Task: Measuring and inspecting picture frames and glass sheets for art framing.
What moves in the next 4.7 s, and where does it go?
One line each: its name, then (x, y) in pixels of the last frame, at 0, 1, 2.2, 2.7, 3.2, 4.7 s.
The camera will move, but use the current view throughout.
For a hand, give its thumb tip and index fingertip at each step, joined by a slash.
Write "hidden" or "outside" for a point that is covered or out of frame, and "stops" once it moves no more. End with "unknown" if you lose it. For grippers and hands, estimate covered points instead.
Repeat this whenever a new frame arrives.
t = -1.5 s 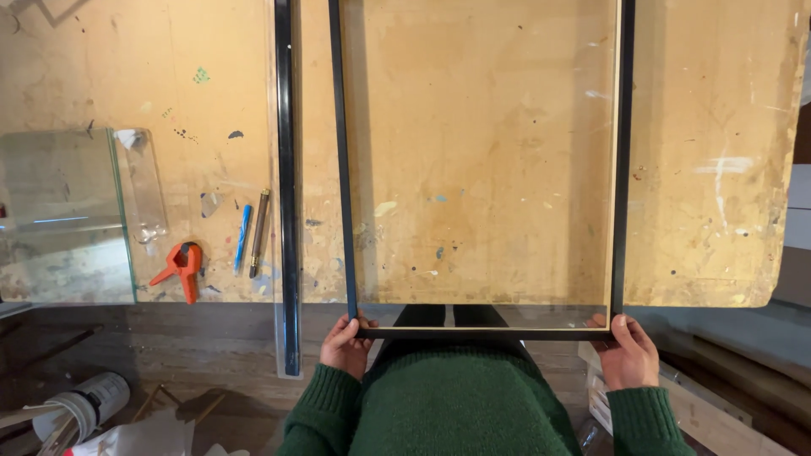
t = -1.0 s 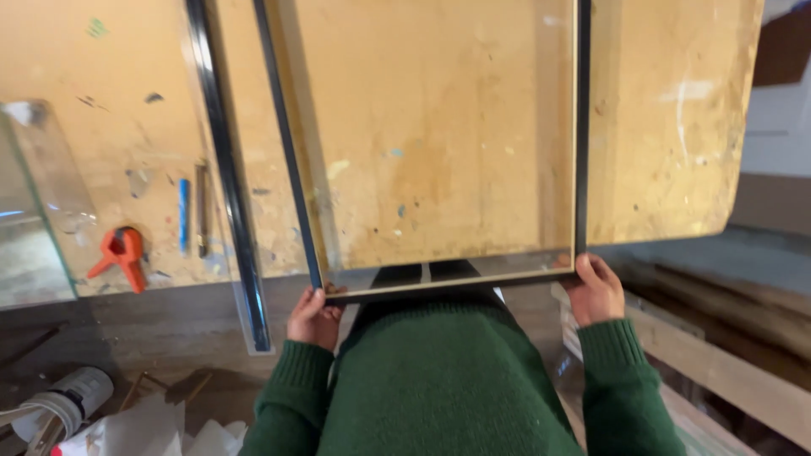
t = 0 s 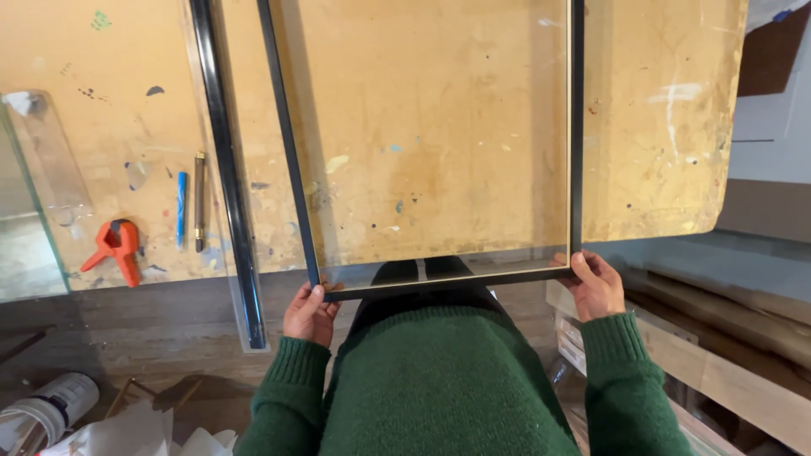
large black picture frame: (428, 120) (437, 105) (309, 92) (39, 202) (59, 192) (41, 200)
large clear glass sheet: (428, 127) (428, 127) (428, 127) (428, 127) (428, 127) (456, 126)
left hand: (316, 287)/(319, 280) (319, 285)/(322, 279) (183, 349)/(177, 340) outside outside (251, 341)/(254, 343)
right hand: (580, 256)/(575, 256) (582, 254)/(578, 255) (481, 256)/(494, 247) (195, 369)/(209, 344) (188, 347)/(209, 327) (468, 281)/(450, 272)

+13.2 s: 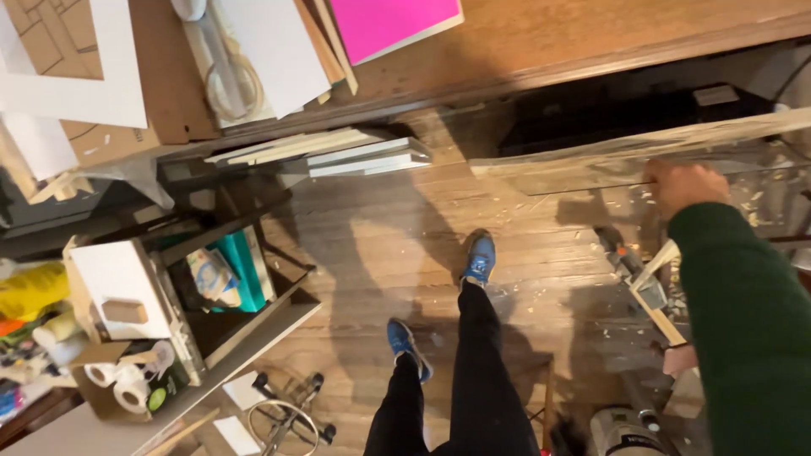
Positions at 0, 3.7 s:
small silver picture frame: (367, 158) (326, 331)
right hand: (651, 188)/(646, 182) (315, 309)/(305, 305)

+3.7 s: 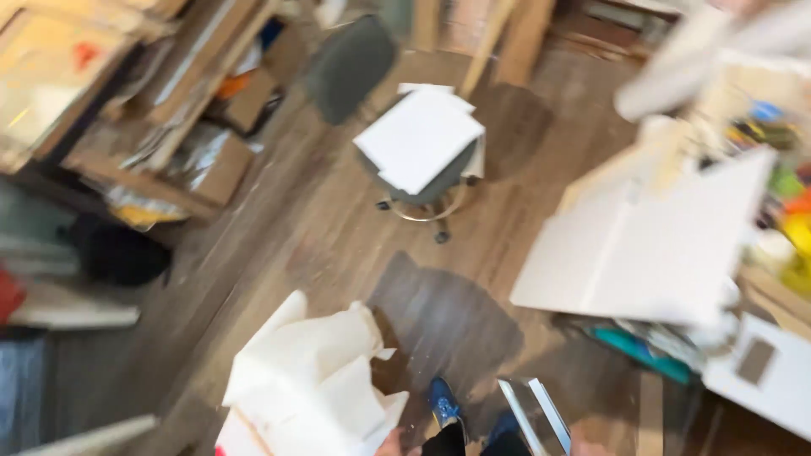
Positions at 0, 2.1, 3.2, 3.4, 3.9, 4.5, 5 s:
small silver picture frame: (535, 415) outside outside outside outside outside outside
left hand: (419, 448)/(398, 423) outside outside outside outside outside outside
right hand: (568, 437)/(571, 419) outside outside outside outside outside outside

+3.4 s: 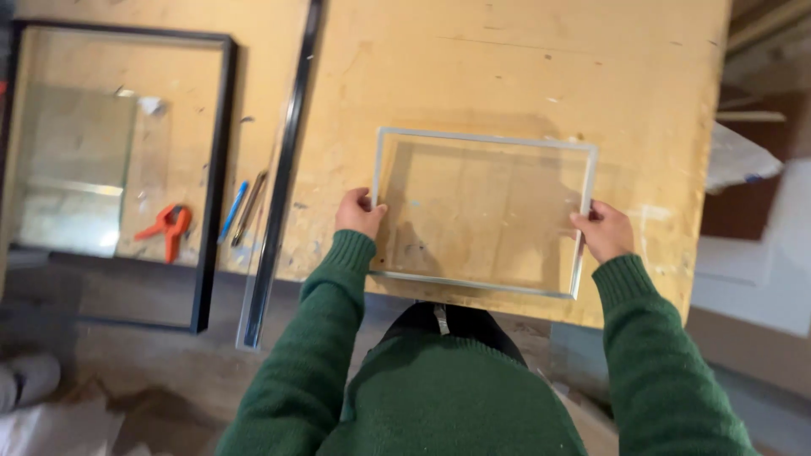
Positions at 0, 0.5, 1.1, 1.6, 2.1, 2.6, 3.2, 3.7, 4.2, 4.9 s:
blue pen: (233, 212) (233, 212) (233, 212) (233, 212) (233, 212) (239, 194) (435, 201) (595, 254) (573, 266) (577, 269)
left hand: (379, 201)/(364, 192) (373, 209)/(373, 198) (367, 198)/(359, 183) (383, 152)/(375, 125) (380, 152)/(373, 122) (239, 203)/(232, 195) (428, 212)/(430, 200) (396, 161)/(391, 131) (379, 157)/(371, 122) (373, 181)/(369, 148)
right hand: (572, 217)/(576, 210) (573, 212)/(582, 205) (560, 208)/(573, 200) (574, 242)/(584, 234) (575, 244)/(582, 235) (582, 242)/(584, 233) (493, 244)/(499, 224) (564, 244)/(578, 237) (552, 256)/(565, 259) (559, 258)/(569, 260)

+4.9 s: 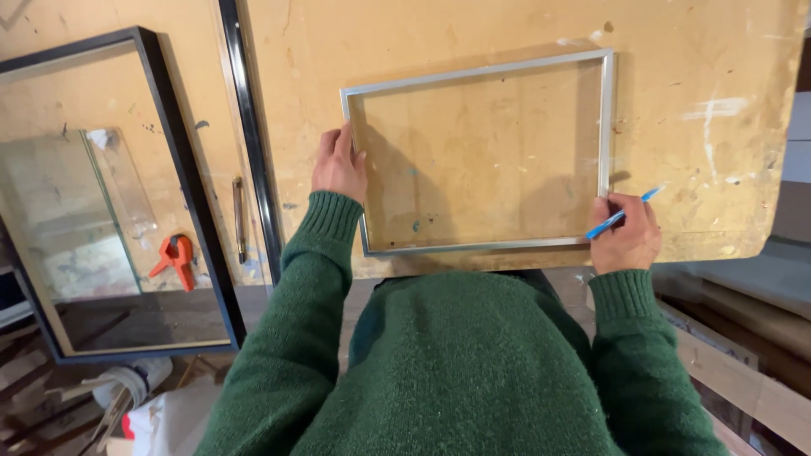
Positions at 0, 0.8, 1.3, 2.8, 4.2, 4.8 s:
left hand: (361, 159)/(345, 122) (359, 231)/(350, 196) (362, 233)/(348, 193) (490, 249)/(475, 199) (502, 242)/(498, 202) (502, 243)/(493, 182)

